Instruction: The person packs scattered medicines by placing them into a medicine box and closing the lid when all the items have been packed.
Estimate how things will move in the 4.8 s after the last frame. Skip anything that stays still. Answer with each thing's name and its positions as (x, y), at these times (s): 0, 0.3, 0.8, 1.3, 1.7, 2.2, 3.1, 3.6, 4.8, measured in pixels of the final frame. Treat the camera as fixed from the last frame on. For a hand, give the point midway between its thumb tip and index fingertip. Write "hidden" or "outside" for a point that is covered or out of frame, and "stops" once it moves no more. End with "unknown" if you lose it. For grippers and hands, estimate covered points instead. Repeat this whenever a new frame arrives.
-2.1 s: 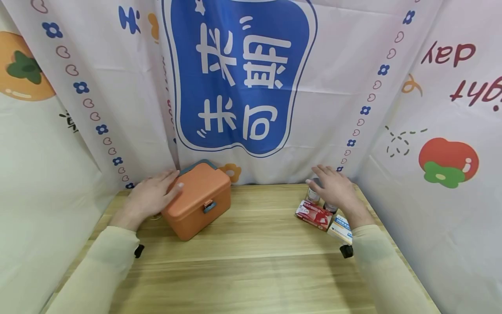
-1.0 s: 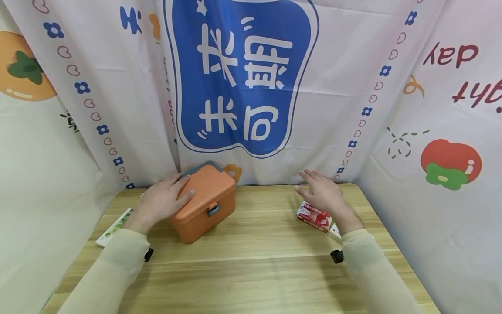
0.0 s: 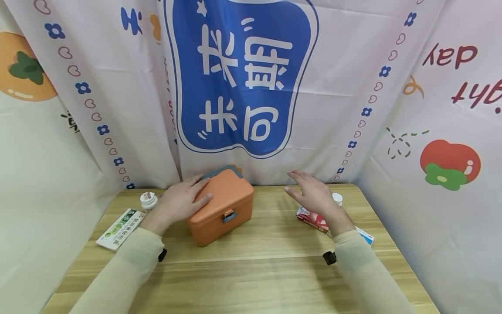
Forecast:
orange medicine box with hinged lid: (220, 208) (227, 209) (235, 212) (242, 214) (245, 215) stops
left hand: (204, 186) (211, 188) (222, 191) (229, 194) (234, 193) (232, 190) (214, 197) (209, 202) (208, 199)
right hand: (280, 180) (277, 180) (272, 183) (264, 187) (258, 192) (261, 191) (270, 192) stops

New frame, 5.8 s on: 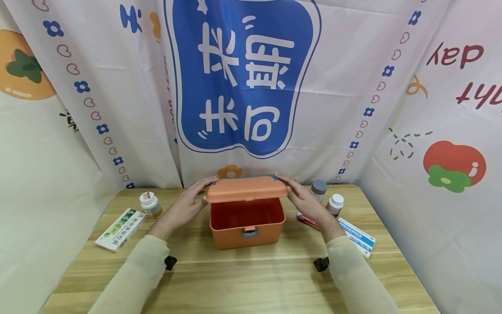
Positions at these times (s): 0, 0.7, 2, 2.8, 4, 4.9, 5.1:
left hand: (209, 188) (209, 182) (210, 175) stops
right hand: (273, 182) (271, 176) (275, 173) stops

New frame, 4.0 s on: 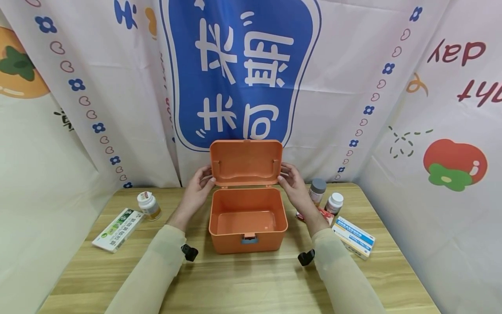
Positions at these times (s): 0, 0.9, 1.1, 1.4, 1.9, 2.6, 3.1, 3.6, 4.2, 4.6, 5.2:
left hand: (207, 172) (209, 172) (209, 172) (208, 173) (208, 175) (208, 178) (208, 180) (208, 182) (208, 185) stops
right hand: (272, 170) (272, 171) (271, 171) (271, 172) (270, 174) (270, 176) (270, 178) (270, 180) (270, 183) (270, 185) (270, 190)

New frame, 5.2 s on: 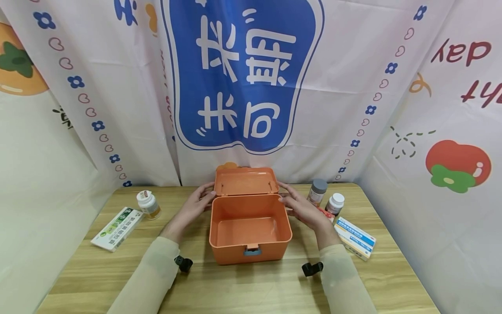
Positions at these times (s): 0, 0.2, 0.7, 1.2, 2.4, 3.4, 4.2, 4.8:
left hand: (208, 187) (208, 187) (203, 187) (193, 182) (156, 169) (127, 176) (138, 186) (149, 195)

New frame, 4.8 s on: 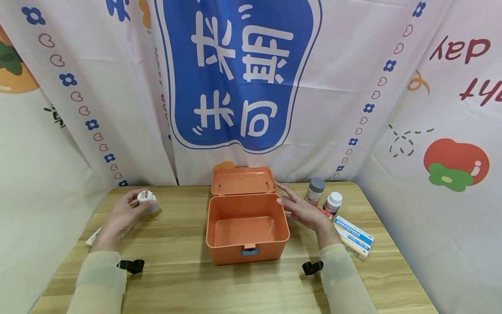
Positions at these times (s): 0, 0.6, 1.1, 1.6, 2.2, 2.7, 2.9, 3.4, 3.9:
white pill bottle with yellow-orange label: (150, 204) (161, 202) (172, 199) (180, 195) (190, 193) (196, 188) (198, 186) (206, 184) (216, 190)
left hand: (145, 195) (154, 191) (164, 188) (174, 185) (184, 182) (190, 178) (192, 175) (200, 174) (212, 180)

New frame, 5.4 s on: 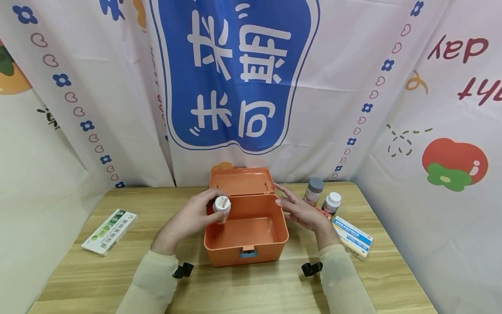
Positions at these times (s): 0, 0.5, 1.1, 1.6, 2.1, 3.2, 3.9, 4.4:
white pill bottle with yellow-orange label: (221, 210) (223, 214) (223, 219) stops
left hand: (221, 205) (222, 210) (222, 216) (220, 214) (219, 209) (191, 190) (160, 184) (151, 183)

